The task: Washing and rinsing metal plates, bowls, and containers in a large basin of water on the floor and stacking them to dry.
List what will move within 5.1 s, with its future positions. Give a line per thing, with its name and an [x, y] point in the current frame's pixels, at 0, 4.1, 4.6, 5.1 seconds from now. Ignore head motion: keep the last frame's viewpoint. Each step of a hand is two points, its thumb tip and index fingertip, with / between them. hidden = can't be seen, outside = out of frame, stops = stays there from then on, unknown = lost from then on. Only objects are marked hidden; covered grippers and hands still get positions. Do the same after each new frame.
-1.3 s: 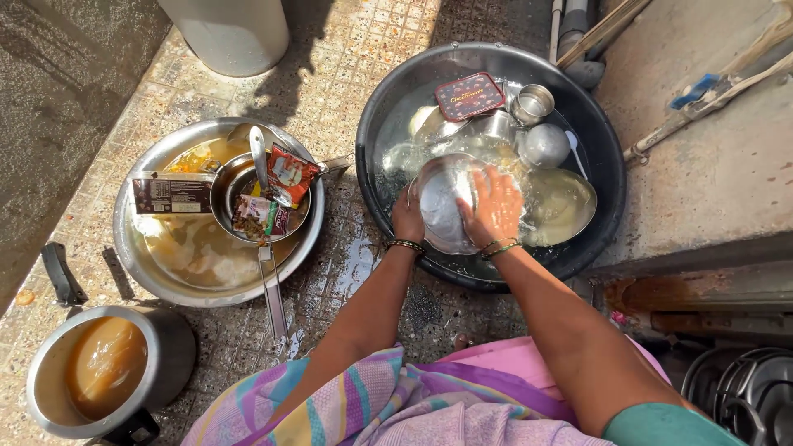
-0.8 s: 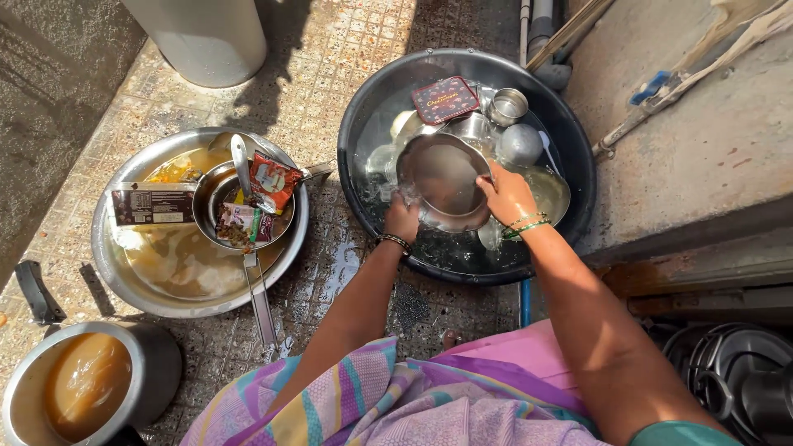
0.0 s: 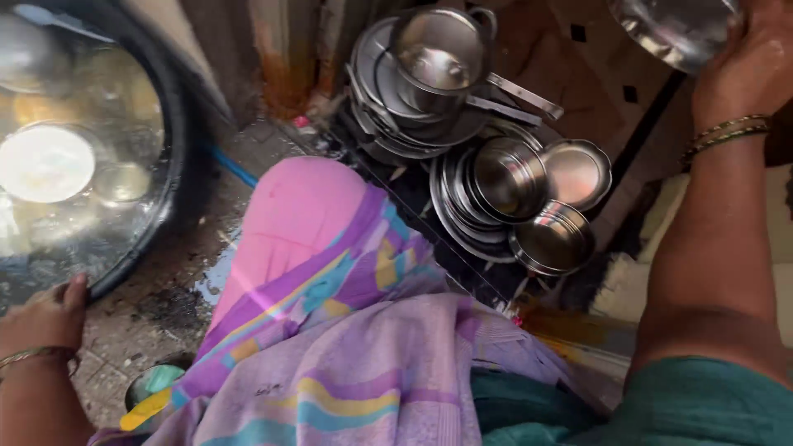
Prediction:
shallow round steel dish: [675, 27] [486, 177] stops
scalloped-edge steel plate: [575, 173] [560, 179] [554, 200] [555, 187]
right hand: [741, 34]/[733, 18] [604, 172]/[597, 164] [578, 240]/[577, 217] [645, 51]/[683, 19]

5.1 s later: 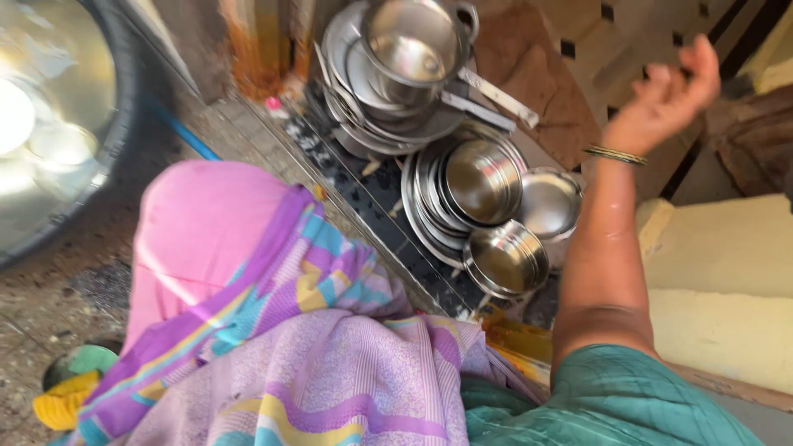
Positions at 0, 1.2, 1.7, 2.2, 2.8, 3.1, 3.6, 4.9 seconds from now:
large plain-rimmed steel plate: hidden [164, 125] [161, 133] outside [99, 225] [98, 224] [80, 215] outside
right hand: [653, 76]/[695, 49] [181, 148]/[198, 122] [180, 141]/[194, 136] [11, 53]/outside [112, 178]/[89, 161] [106, 191]/[88, 166] [120, 263]/[68, 251] [16, 108]/outside

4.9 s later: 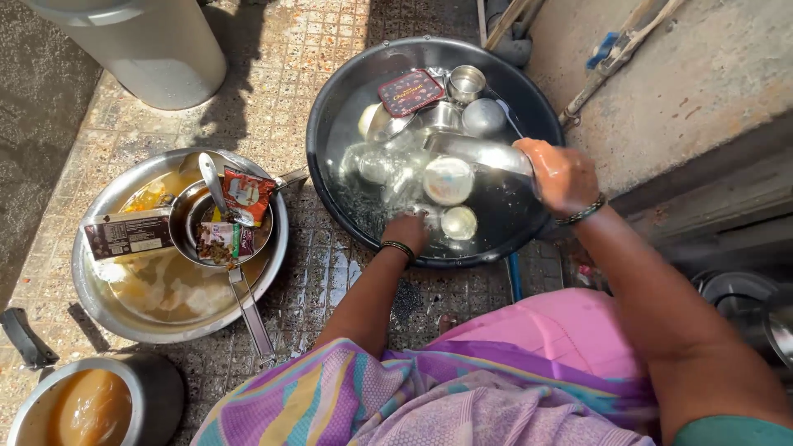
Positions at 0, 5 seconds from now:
large plain-rimmed steel plate: [481, 154] outside
right hand: [529, 162]/[524, 146] outside

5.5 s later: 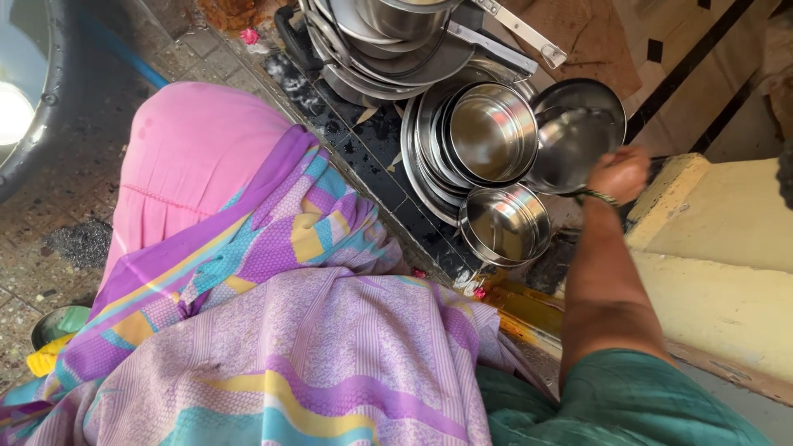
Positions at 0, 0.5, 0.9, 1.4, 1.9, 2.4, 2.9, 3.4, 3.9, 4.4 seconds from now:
scalloped-edge steel plate: [420, 147] [178, 148] outside outside outside [16, 219] [40, 221] [29, 224] [19, 224] outside

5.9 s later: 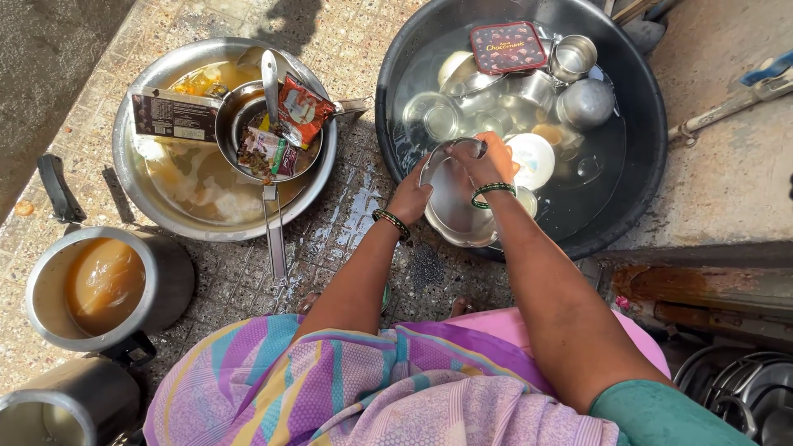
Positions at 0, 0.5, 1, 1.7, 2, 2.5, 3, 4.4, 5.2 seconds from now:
scalloped-edge steel plate: [461, 193] [459, 190] [446, 192] stops
left hand: [428, 187]/[428, 154] [423, 182]/[419, 147] [416, 181]/[412, 145] [414, 180]/[410, 144] [413, 179]/[409, 141] [412, 183]/[409, 149] stops
right hand: [450, 152]/[471, 144] [562, 171]/[554, 170] [446, 148]/[430, 154] [464, 140]/[462, 131] [547, 175]/[544, 178] [423, 154]/[423, 153] [440, 142]/[442, 150] [509, 161]/[501, 163] [458, 155]/[462, 152]

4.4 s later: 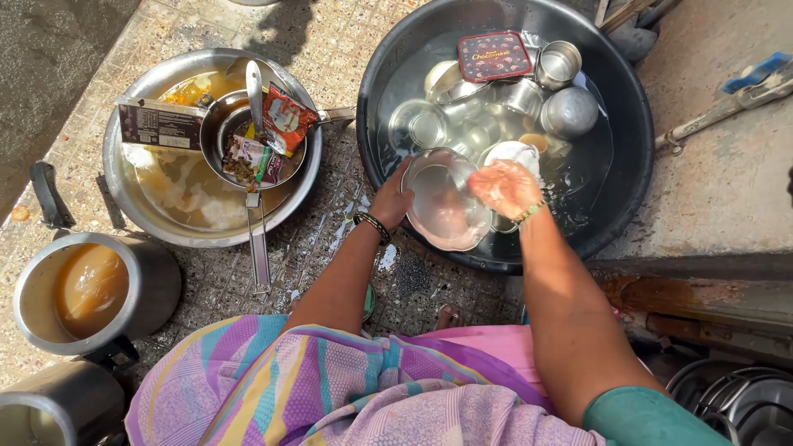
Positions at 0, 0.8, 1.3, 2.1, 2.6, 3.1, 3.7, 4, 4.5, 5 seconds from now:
scalloped-edge steel plate: [446, 199] [445, 196] [448, 192] [451, 187] [544, 143] [610, 104] [605, 114] [601, 119] [607, 118] [614, 110]
left hand: [410, 193]/[408, 156] [410, 196]/[409, 157] [410, 190]/[408, 150] [413, 192]/[406, 155] [441, 208]/[437, 205] [441, 209]/[442, 200] stops
right hand: [503, 168]/[495, 169] [454, 163]/[458, 160] [551, 184]/[543, 183] [487, 190]/[488, 187] [600, 153]/[599, 132] [654, 134]/[653, 125] [652, 138]/[654, 128] [648, 140]/[648, 131] [649, 142]/[648, 132] [660, 139]/[654, 131]

